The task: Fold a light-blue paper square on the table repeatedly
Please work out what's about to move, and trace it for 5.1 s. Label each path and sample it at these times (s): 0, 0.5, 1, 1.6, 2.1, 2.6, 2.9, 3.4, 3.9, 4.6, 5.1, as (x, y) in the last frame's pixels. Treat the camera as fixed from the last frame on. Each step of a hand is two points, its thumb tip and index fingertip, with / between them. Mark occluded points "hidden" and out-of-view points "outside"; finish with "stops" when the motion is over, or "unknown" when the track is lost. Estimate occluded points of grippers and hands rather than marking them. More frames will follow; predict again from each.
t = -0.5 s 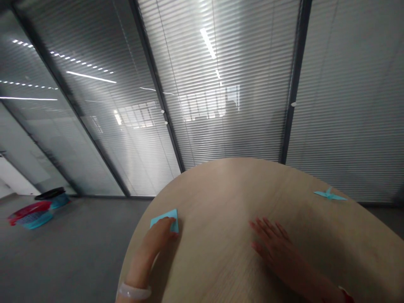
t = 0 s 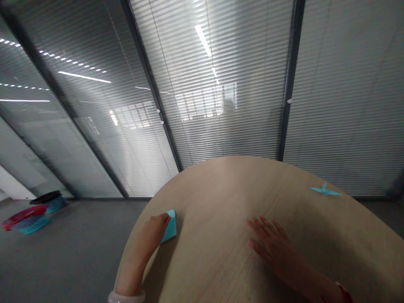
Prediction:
light-blue paper square: (169, 226) (225, 232) (230, 239) (247, 243) (250, 245) (253, 249) (253, 249) (253, 249) (254, 255) (246, 237) (246, 236)
left hand: (168, 217)/(170, 226) (214, 207)/(209, 218) (228, 219)/(227, 227) (254, 250)/(255, 252) (254, 255)/(255, 256) (254, 255)/(257, 259) (255, 256)/(259, 258) (255, 255)/(258, 258) (253, 260)/(257, 265) (240, 233)/(236, 231) (235, 224)/(235, 233)
right hand: (251, 242)/(247, 224) (259, 243)/(247, 223) (252, 266)/(244, 271) (253, 241)/(256, 240) (253, 238)/(254, 237) (254, 244)/(257, 247) (255, 242)/(257, 247) (254, 242)/(257, 246) (254, 246)/(254, 249) (257, 233)/(258, 238) (257, 231)/(259, 237)

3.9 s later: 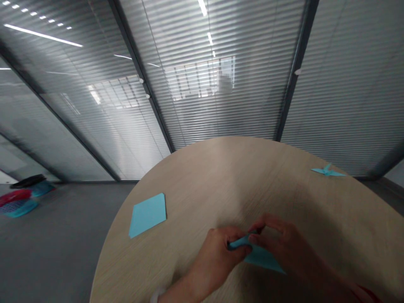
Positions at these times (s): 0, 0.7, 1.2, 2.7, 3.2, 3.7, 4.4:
light-blue paper square: (256, 253) (251, 235) (253, 235) (245, 239) (245, 244) (244, 241) (246, 223)
left hand: (249, 249)/(254, 253) (236, 223)/(231, 219) (231, 213)/(231, 222) (248, 228)/(243, 251) (243, 226)/(236, 247) (247, 230)/(241, 253) (249, 235)/(257, 260)
right hand: (251, 235)/(251, 237) (256, 221)/(256, 226) (256, 219)/(257, 224) (252, 229)/(253, 234) (252, 232)/(254, 237) (254, 228)/(255, 233) (258, 221)/(261, 224)

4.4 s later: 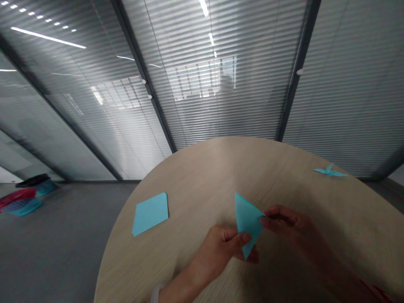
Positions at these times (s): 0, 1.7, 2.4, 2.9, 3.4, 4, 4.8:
light-blue paper square: (247, 221) (247, 227) (252, 249) (258, 267) (260, 271) (269, 239) (269, 242)
left hand: (251, 232)/(258, 257) (245, 225)/(240, 243) (249, 229)/(241, 247) (259, 242)/(240, 261) (258, 252)/(239, 265) (258, 246)/(257, 271) (241, 246)/(264, 228)
right hand: (259, 219)/(262, 223) (257, 220)/(259, 225) (252, 229)/(253, 235) (248, 238)/(251, 243) (255, 222)/(257, 236) (269, 206)/(266, 212) unknown

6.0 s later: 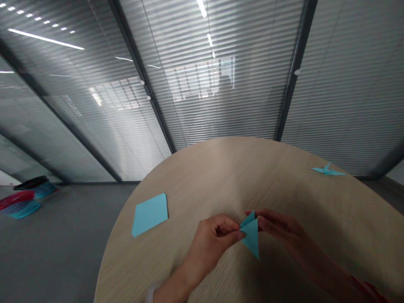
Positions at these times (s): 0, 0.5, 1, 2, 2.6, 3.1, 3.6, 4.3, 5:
light-blue paper square: (251, 234) (248, 235) (248, 237) (244, 236) (241, 225) (242, 224) (245, 224) (246, 221) (246, 219)
left hand: (246, 233)/(241, 235) (244, 231)/(238, 228) (244, 231)/(246, 230) (239, 231)/(247, 229) (236, 224)/(233, 212) (240, 224)/(241, 229) (244, 231)/(244, 239) (245, 234)/(242, 246) (241, 228)/(238, 242)
right hand: (255, 219)/(246, 218) (255, 222)/(247, 217) (252, 221)/(251, 225) (252, 224)/(252, 229) (254, 223)/(253, 228) (256, 222)/(255, 227) (258, 217)/(261, 224) stops

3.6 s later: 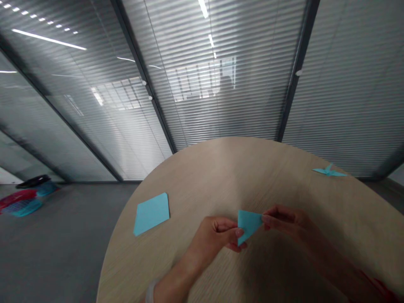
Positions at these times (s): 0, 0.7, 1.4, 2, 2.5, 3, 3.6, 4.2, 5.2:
light-blue paper square: (248, 224) (249, 221) (249, 219) (251, 216) (245, 233) (245, 232) (247, 233) (258, 256) (256, 265)
left hand: (247, 230)/(247, 238) (248, 234)/(245, 245) (244, 228)/(241, 241) (244, 228)/(238, 239) (250, 232)/(258, 244) (247, 230)/(254, 241) (246, 231)/(251, 245) (258, 253)/(265, 262) (263, 255)/(260, 276)
right hand: (261, 217)/(263, 224) (263, 215)/(265, 223) (262, 214)/(262, 224) (266, 213)/(267, 222) (256, 228)/(255, 240) (260, 225)/(259, 232) (261, 228)/(259, 233) (260, 242)/(252, 245) (255, 249)/(255, 256)

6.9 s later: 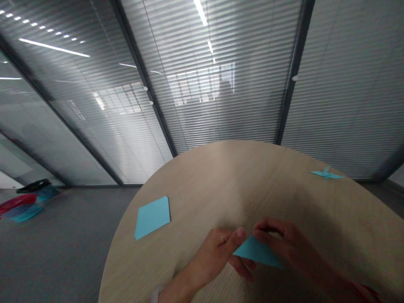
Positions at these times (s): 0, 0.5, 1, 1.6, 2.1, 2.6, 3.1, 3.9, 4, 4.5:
light-blue paper square: (257, 252) (260, 258) (262, 258) (261, 245) (261, 246) (260, 232) (261, 232) (251, 227) (250, 226) (242, 221)
left hand: (244, 228)/(253, 271) (253, 242)/(254, 269) (251, 243)/(238, 267) (242, 229)/(237, 257) (256, 256)/(253, 228) (255, 240)/(253, 230) (251, 235)/(248, 226) (242, 217)/(244, 231) (242, 217)/(244, 232) (242, 221)/(240, 234)
right hand: (253, 230)/(254, 239) (250, 237)/(253, 249) (252, 235)/(256, 250) (255, 224)/(259, 238) (253, 226)/(255, 237) (263, 220)/(254, 235) (264, 227)/(256, 227) (258, 232)/(252, 230) (258, 232)/(252, 229) (263, 233)/(246, 231)

